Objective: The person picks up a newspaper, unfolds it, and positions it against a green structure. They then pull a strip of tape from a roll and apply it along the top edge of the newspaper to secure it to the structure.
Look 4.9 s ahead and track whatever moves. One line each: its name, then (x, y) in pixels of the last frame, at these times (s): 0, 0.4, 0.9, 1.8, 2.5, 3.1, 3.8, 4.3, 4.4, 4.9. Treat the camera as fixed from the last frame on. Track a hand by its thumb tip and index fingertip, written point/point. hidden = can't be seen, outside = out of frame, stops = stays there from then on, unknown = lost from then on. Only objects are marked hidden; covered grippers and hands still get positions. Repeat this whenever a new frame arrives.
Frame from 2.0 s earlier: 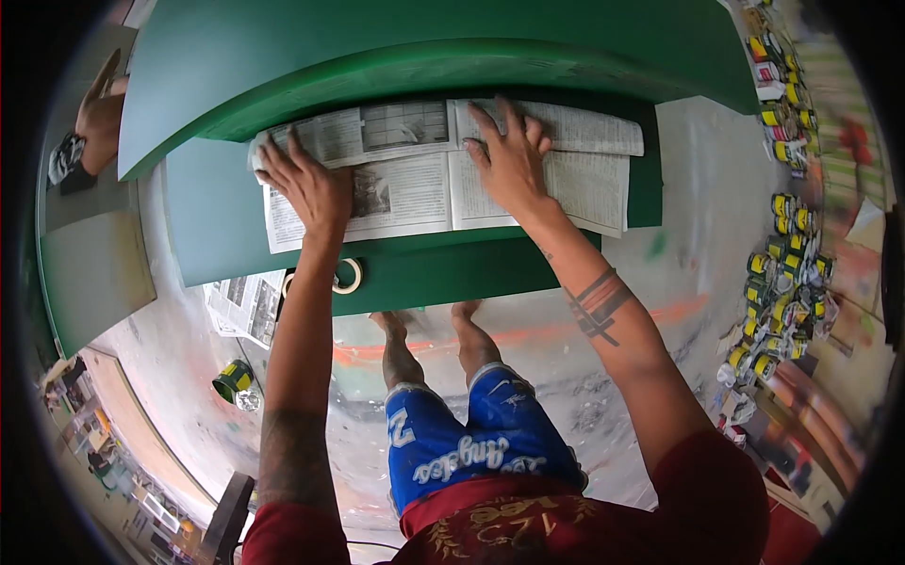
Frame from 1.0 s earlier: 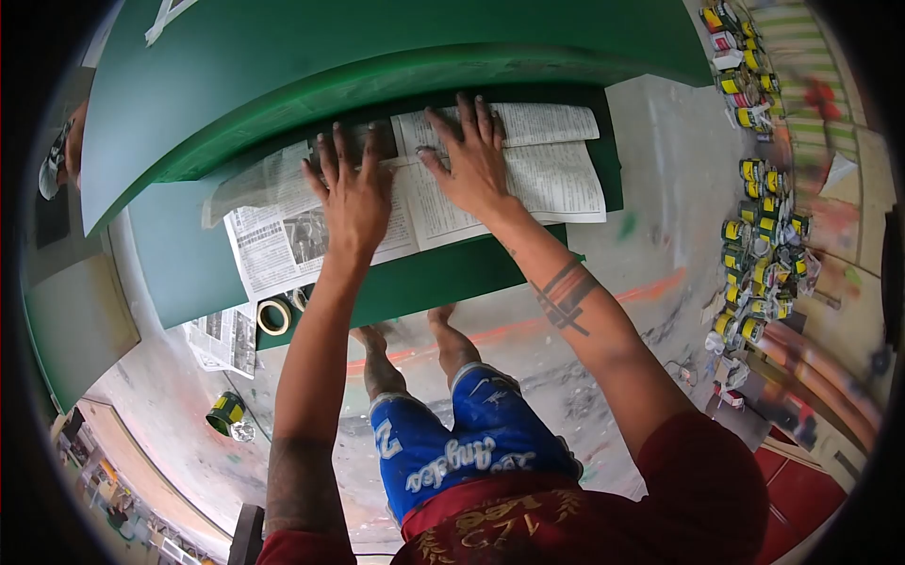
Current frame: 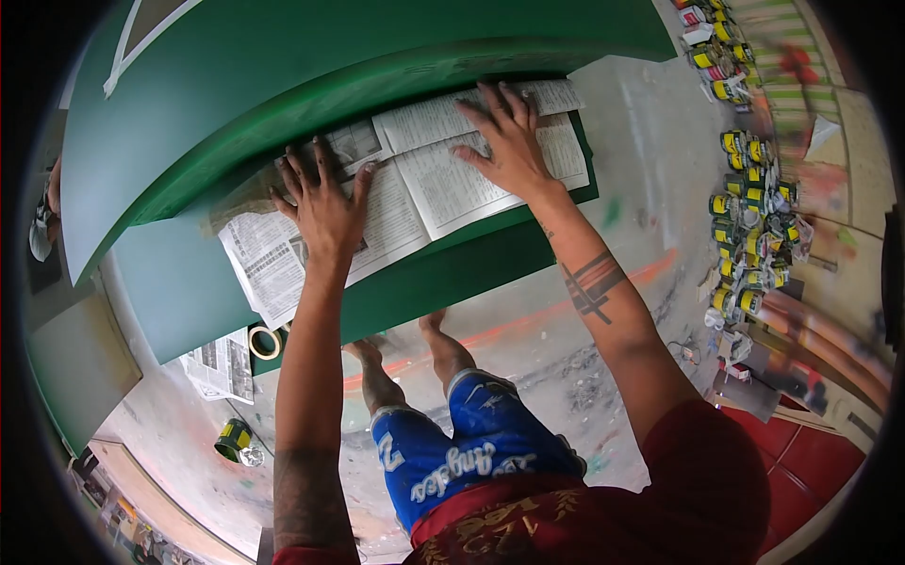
printed newspaper sheet: (403, 179) (407, 181) (414, 189) (409, 192) (406, 185) (413, 173) stops
left hand: (358, 169)/(317, 136) (311, 172)/(320, 134) (293, 172)/(301, 152) (281, 167)/(280, 151) (276, 178)/(281, 163) (280, 176)/(277, 154) (252, 175)/(251, 163) (237, 189)/(242, 168) (231, 187)/(238, 166) (250, 162)/(260, 140)
right hand: (467, 138)/(465, 104) (510, 122)/(486, 101) (522, 114)/(497, 94) (525, 105)/(506, 93) (530, 118)/(519, 100) (557, 106)/(556, 85) (575, 100)/(578, 94) (576, 91)/(581, 78) (586, 88)/(584, 74) (577, 93)/(584, 60)

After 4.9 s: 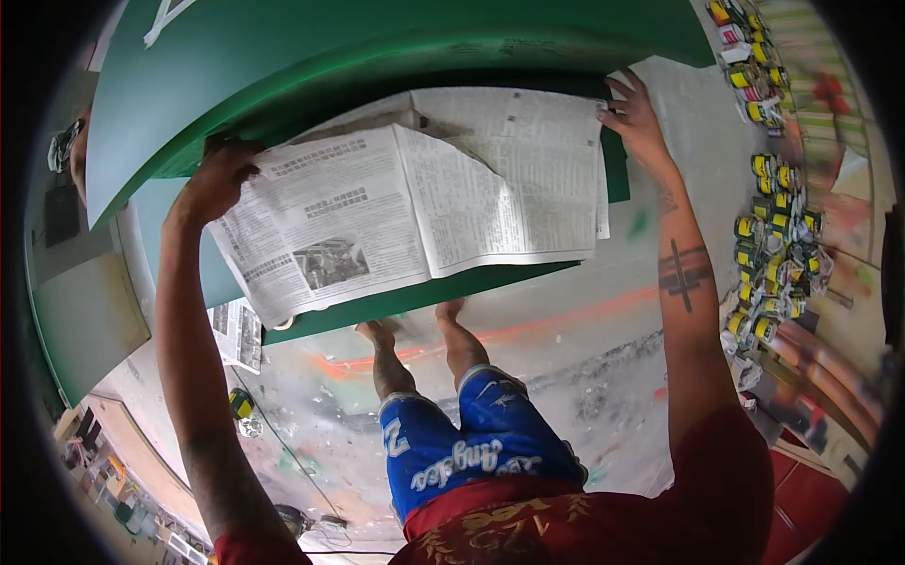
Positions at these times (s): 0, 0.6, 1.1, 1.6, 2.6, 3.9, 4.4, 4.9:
left hand: (251, 175)/(261, 153) (251, 212)/(216, 199) (257, 200)/(230, 180) (280, 191)/(253, 165) (297, 168)/(286, 149) (337, 160)/(340, 152) (328, 176)/(337, 163) (315, 181)/(329, 166)
right hand: (596, 114)/(608, 77) (577, 99)/(579, 87) (552, 114)/(555, 83) (516, 134)/(513, 99) (510, 113)/(502, 83) (531, 126)/(520, 122) (532, 130)/(527, 128) (539, 131)/(527, 130)

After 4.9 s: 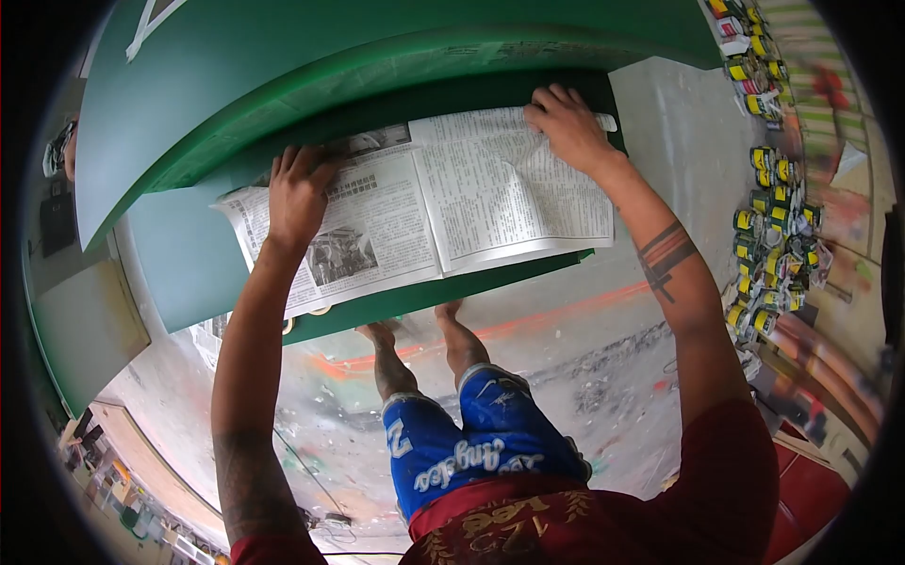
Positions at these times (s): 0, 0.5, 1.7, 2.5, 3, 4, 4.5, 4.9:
left hand: (323, 173)/(339, 158) (309, 180)/(324, 164) (365, 157)/(347, 118) (352, 166)/(328, 125) (353, 167)/(327, 125) (285, 176)/(282, 150) (284, 182)/(282, 170) (283, 191)/(280, 173)
right hand: (552, 123)/(541, 122) (558, 137)/(542, 125) (553, 129)/(543, 111) (476, 125)/(472, 88) (569, 113)/(575, 78) (598, 117)/(597, 103) (587, 105)/(593, 83) (586, 113)/(594, 96)

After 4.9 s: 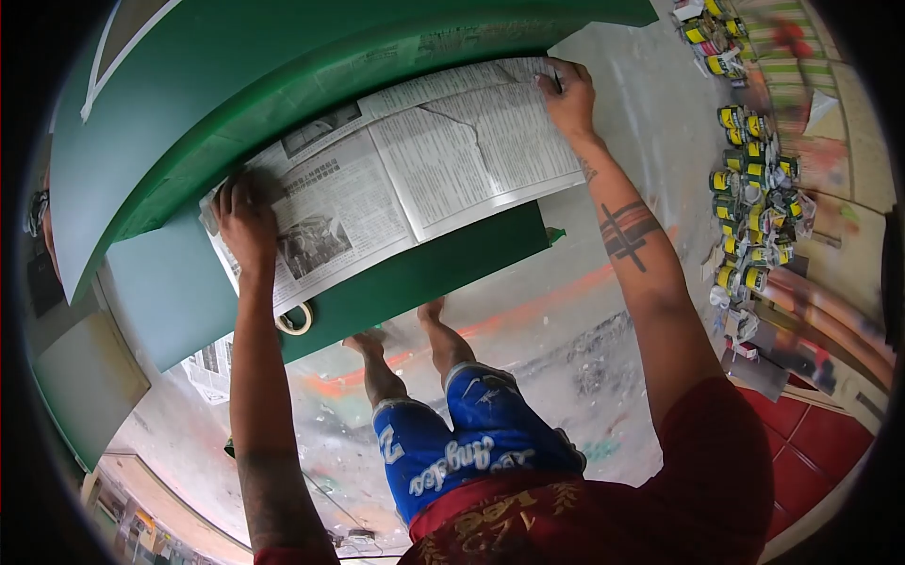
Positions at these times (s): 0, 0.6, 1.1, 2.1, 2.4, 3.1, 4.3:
printed newspaper sheet: (389, 172) (389, 174) (390, 176) (393, 188) (394, 187) (395, 186) (406, 181)
left hand: (250, 190)/(246, 172) (259, 178)/(253, 154) (257, 180)/(260, 144) (254, 199)/(263, 184) (260, 199)/(270, 176) (279, 202)/(255, 190) (293, 194)/(222, 196)
right hand: (540, 79)/(546, 61) (510, 85)/(500, 67) (486, 90)/(478, 67) (531, 108)/(516, 95) (539, 99)/(520, 83) (525, 106)/(534, 96) (304, 209)/(294, 172)

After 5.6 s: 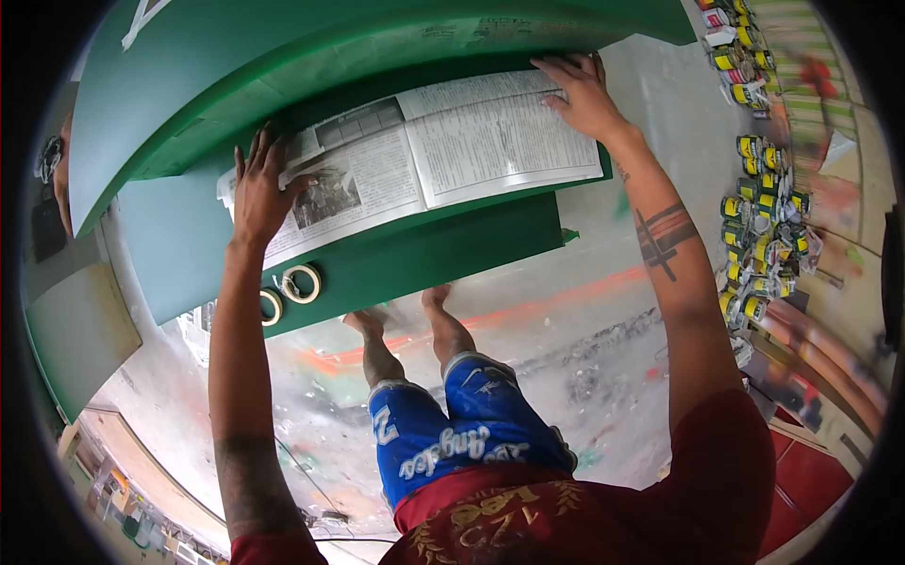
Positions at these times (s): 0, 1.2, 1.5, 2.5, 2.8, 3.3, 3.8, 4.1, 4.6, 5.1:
printed newspaper sheet: (412, 153) (413, 157) (413, 155) (423, 128) (420, 138) (417, 141) (413, 134) (414, 140) (416, 145) (431, 171)
left hand: (297, 174)/(284, 130) (264, 165)/(286, 136) (266, 149)/(263, 137) (291, 250)/(297, 226) (287, 249)/(296, 227) (283, 254)/(291, 216) (270, 248)/(279, 234) (272, 258)/(280, 240) (313, 262)/(324, 260) (319, 260)/(319, 246)
right hand: (547, 96)/(538, 63) (496, 99)/(474, 76) (488, 79)/(472, 68) (547, 173)/(537, 163) (544, 181)/(536, 169) (548, 174)/(532, 157) (566, 160)/(556, 157) (568, 171)/(558, 164) (558, 197)/(564, 194) (558, 192)/(553, 183)

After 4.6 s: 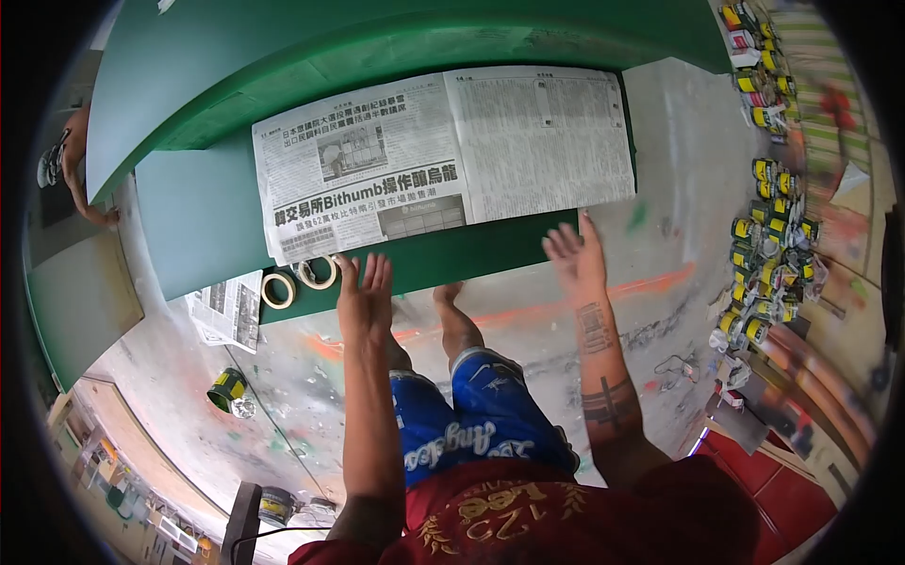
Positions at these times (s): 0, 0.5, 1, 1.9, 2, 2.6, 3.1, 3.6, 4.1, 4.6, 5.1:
printed newspaper sheet: (452, 150) (467, 178) (459, 186) (438, 154) (439, 158) (418, 157) (420, 149) (416, 153) (451, 159) (462, 160) (449, 154)
left hand: (342, 257)/(351, 255) (349, 256)/(349, 242) (299, 250)/(305, 211) (301, 220)/(309, 193) (300, 223)/(309, 193) (275, 211)/(295, 192) (265, 215)/(278, 189) (255, 228)/(263, 202) (251, 236)/(259, 213) (253, 263)/(277, 210) (271, 229)/(277, 201)
right hand: (585, 214)/(589, 210) (587, 210)/(583, 201) (593, 211)/(575, 178) (563, 176)/(547, 154) (566, 178)/(551, 156) (565, 173)/(549, 148) (566, 161)/(554, 141) (583, 162)/(570, 140) (623, 173)/(608, 149) (632, 182)/(617, 148) (629, 179)/(618, 144)

